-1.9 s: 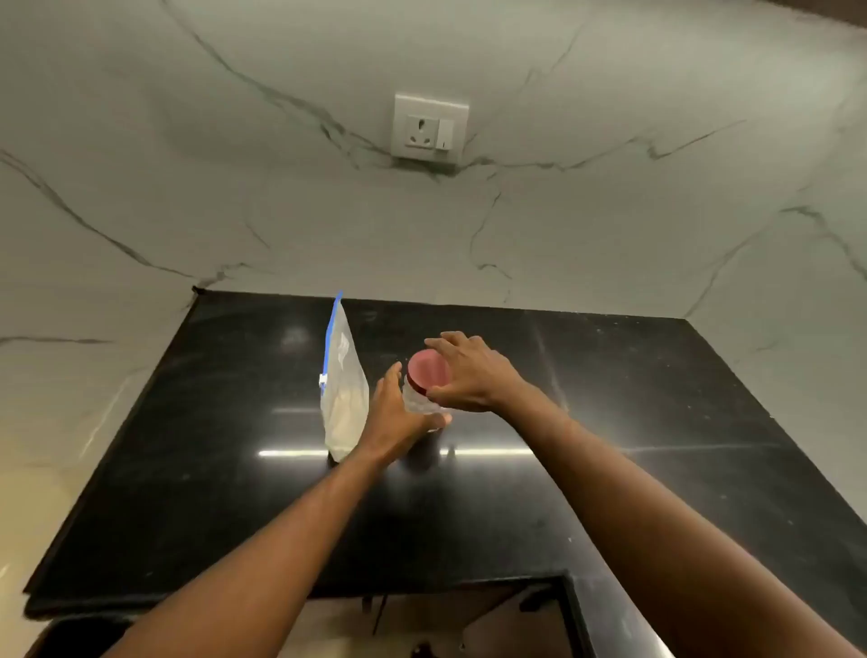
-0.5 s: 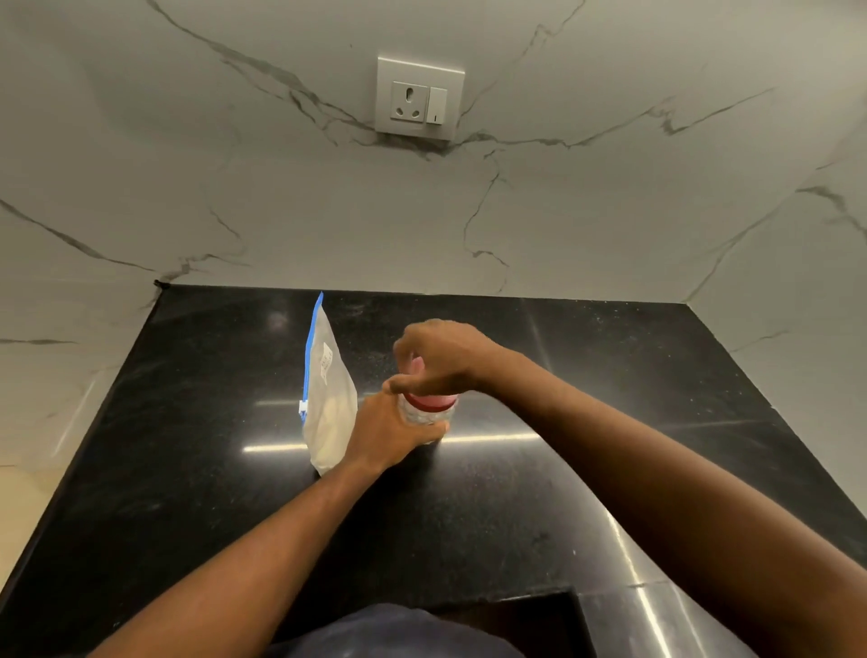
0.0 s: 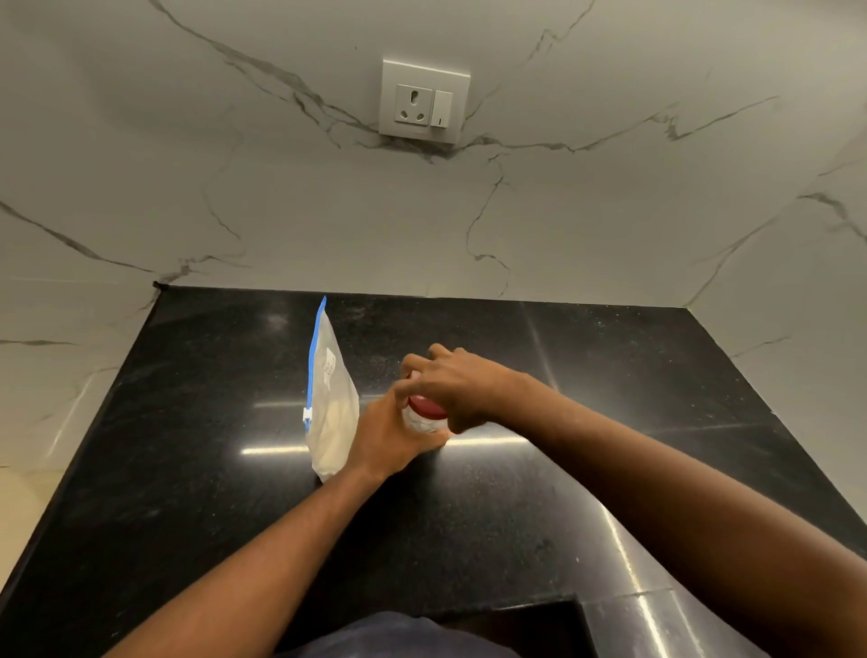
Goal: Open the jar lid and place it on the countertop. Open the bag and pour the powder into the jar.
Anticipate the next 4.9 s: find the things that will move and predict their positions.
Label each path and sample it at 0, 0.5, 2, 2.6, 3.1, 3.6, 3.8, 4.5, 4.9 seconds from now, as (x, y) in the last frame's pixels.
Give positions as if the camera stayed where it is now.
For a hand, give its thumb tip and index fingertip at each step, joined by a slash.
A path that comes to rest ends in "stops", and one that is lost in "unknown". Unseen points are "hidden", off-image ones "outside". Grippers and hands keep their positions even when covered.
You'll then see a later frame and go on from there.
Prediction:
red jar lid: (427, 402) (502, 342) (502, 414) stops
clear plastic bag with blue zipper: (331, 395) (331, 395) (330, 422) (332, 406) stops
left hand: (451, 426)/(421, 388) (452, 436)/(420, 384) (310, 438)/(301, 428) (309, 443)/(302, 439) (304, 356)/(314, 369) (309, 366)/(318, 372) (312, 370)/(321, 376) (312, 344)/(315, 338) (343, 315)/(337, 341)
right hand: (447, 424)/(394, 390) (483, 364)/(511, 335) (302, 416)/(270, 415) (363, 322)/(344, 317) (325, 354)/(324, 368) (321, 358)/(316, 366) (325, 356)/(320, 372) (354, 357)/(355, 371) (350, 360)/(345, 370)

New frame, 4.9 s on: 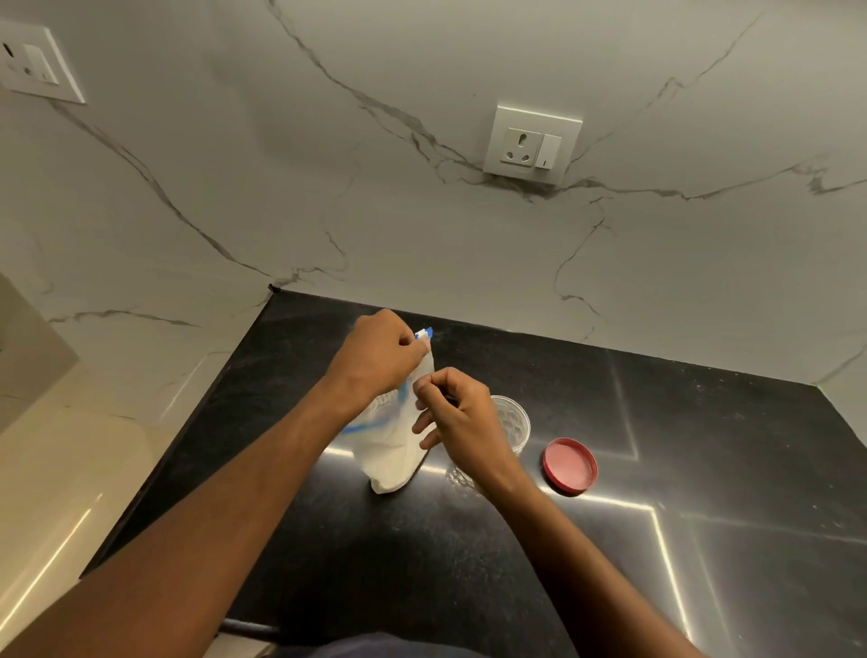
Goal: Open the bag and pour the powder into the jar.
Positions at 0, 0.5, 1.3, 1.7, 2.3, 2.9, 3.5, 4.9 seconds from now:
clear plastic bag with blue zipper: (393, 423) (500, 311) (617, 398) (603, 400) (589, 392) (572, 386) (578, 389) (571, 388)
left hand: (423, 338)/(413, 362) (532, 230)/(514, 261) (554, 354)/(562, 359) (524, 361)/(532, 359) (506, 355)/(518, 351) (496, 348)/(505, 341) (499, 357)/(507, 348) (491, 352)/(500, 345)
right hand: (423, 382)/(416, 391) (556, 323)/(534, 334) (728, 370)/(716, 392) (718, 364)/(708, 381) (712, 347)/(709, 367) (681, 336)/(685, 355) (681, 340)/(690, 362) (657, 333)/(672, 356)

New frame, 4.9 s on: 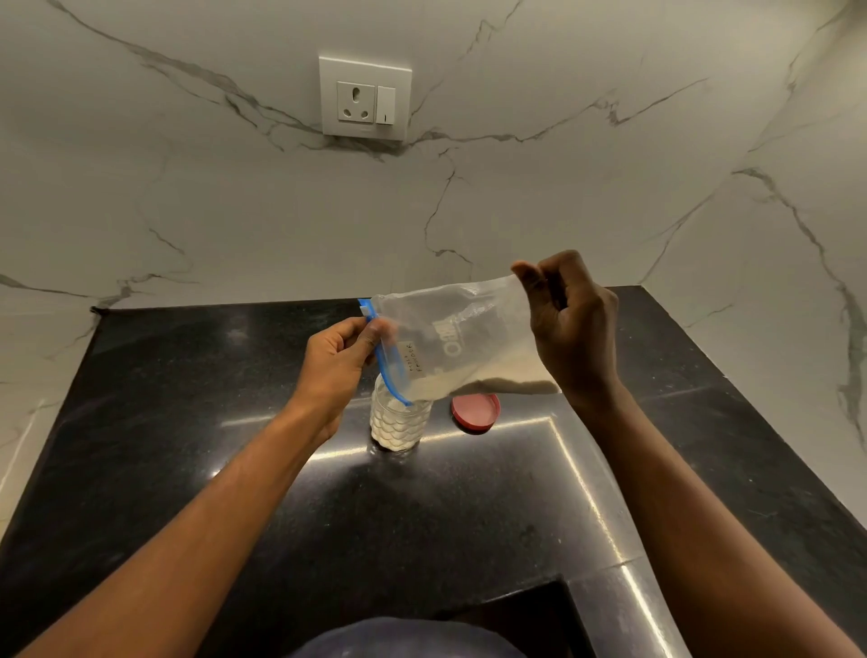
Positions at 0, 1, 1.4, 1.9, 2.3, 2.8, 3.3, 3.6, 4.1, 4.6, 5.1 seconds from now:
right hand: (520, 271)/(536, 289) (519, 264)/(536, 281) (511, 271)/(530, 283) (516, 261)/(533, 277) (517, 259)/(536, 278) (518, 264)/(534, 281) (515, 261)/(535, 279) (514, 264)/(534, 280) (504, 260)/(523, 276) stops

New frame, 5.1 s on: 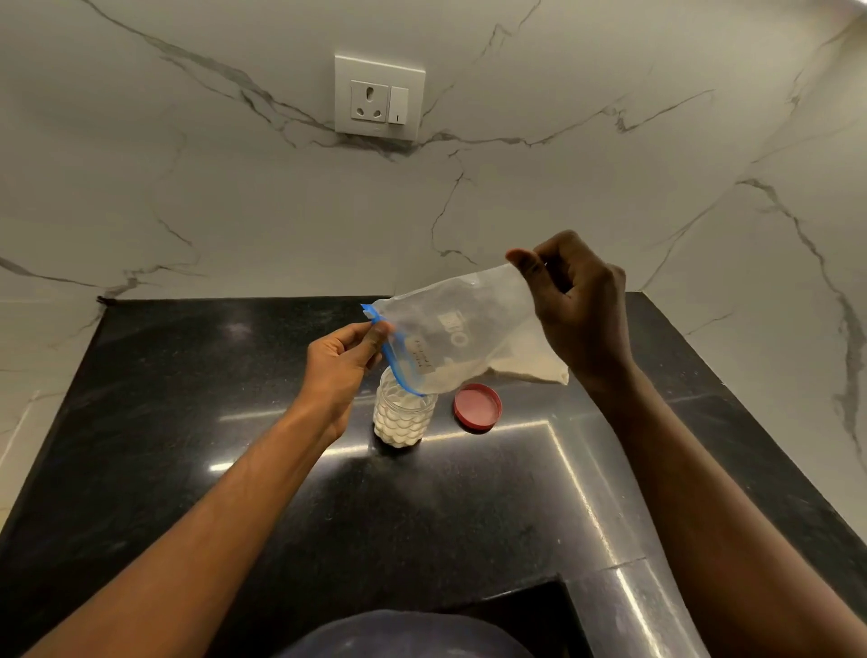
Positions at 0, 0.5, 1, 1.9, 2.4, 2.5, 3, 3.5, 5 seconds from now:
clear plastic bag with blue zipper: (461, 330) (458, 336) (454, 330) (449, 338) (462, 354) (464, 348) (462, 340) (450, 339) (436, 325)
left hand: (383, 328)/(389, 324) (383, 333)/(388, 327) (381, 331)/(385, 325) (377, 341)/(378, 336) (469, 310)/(469, 302) (464, 303)/(463, 304) (433, 285)/(419, 260) (381, 359)/(388, 347) (379, 381)/(376, 345)
right hand: (514, 255)/(532, 274) (495, 264)/(515, 276) (487, 259)/(510, 271) (492, 258)/(513, 272) (488, 289)/(509, 293) (503, 301)/(525, 293) (521, 360)/(522, 375) (525, 354)/(523, 355) (519, 342)/(520, 325)

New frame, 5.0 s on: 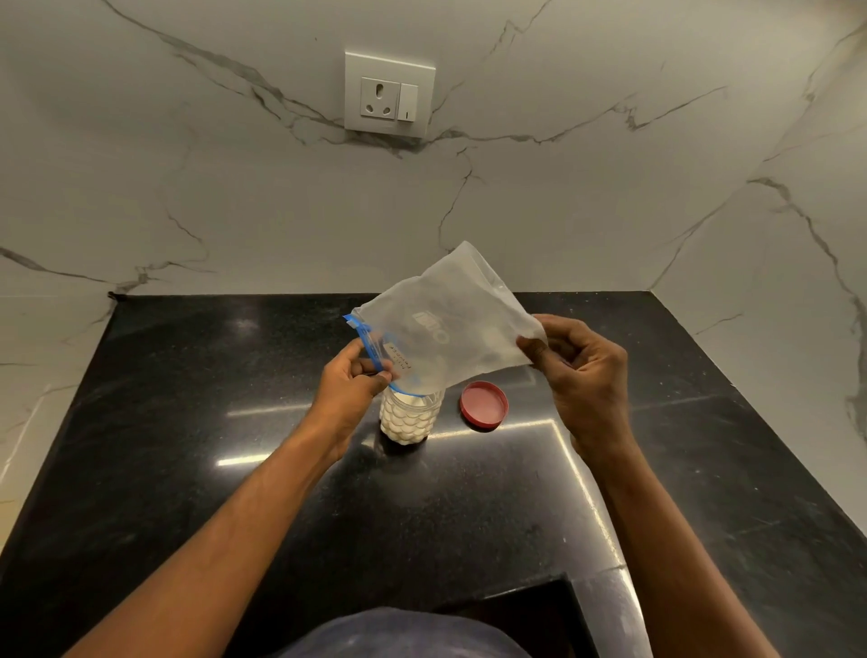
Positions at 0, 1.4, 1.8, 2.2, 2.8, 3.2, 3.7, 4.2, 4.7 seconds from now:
clear plastic bag with blue zipper: (444, 323) (454, 331) (451, 339) (449, 340) (447, 329) (435, 323) (431, 339) (464, 330) (463, 342)
left hand: (386, 378)/(384, 343) (390, 380)/(390, 342) (393, 377)/(392, 343) (394, 378)/(394, 345) (394, 376)/(389, 346) (389, 375)/(380, 346) (389, 371)/(378, 345) (399, 371)/(390, 342) (412, 287)/(411, 276)
right hand: (528, 341)/(528, 324) (522, 343)/(534, 361) (496, 307)/(505, 279) (492, 297)/(499, 283) (493, 332)/(506, 336) (486, 323)/(498, 331) (494, 335)/(495, 334) (532, 314)/(532, 308) (495, 397)/(488, 391)

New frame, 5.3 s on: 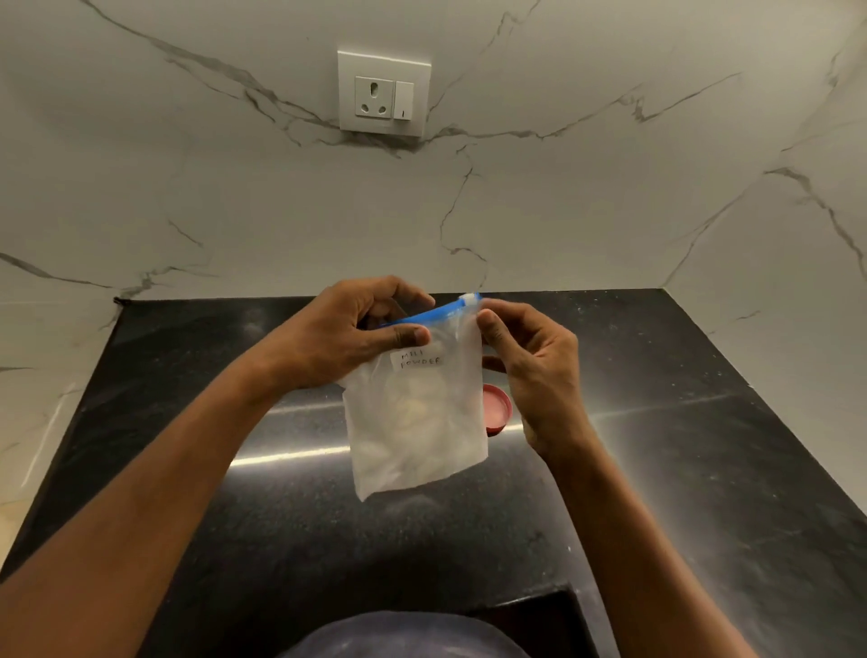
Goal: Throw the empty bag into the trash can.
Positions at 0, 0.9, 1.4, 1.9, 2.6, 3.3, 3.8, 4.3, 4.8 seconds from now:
clear plastic bag with blue zipper: (416, 403) (403, 413) (407, 401) (387, 393) (413, 346) (445, 348) (428, 353) (406, 352) (409, 367)
left hand: (421, 333)/(431, 302) (388, 335)/(397, 339) (323, 321)/(333, 297) (368, 358)/(370, 328) (375, 410)/(380, 327) (406, 346)/(405, 326) (418, 348)/(421, 338) (431, 338)/(442, 330) (401, 348)/(412, 332)
right hand: (489, 322)/(481, 305) (478, 322)/(466, 327) (503, 308)/(487, 312) (433, 374)/(427, 353) (453, 368)/(446, 353) (457, 356)/(438, 327) (443, 343)/(445, 324) (422, 369)/(423, 330) (426, 375)/(426, 341)

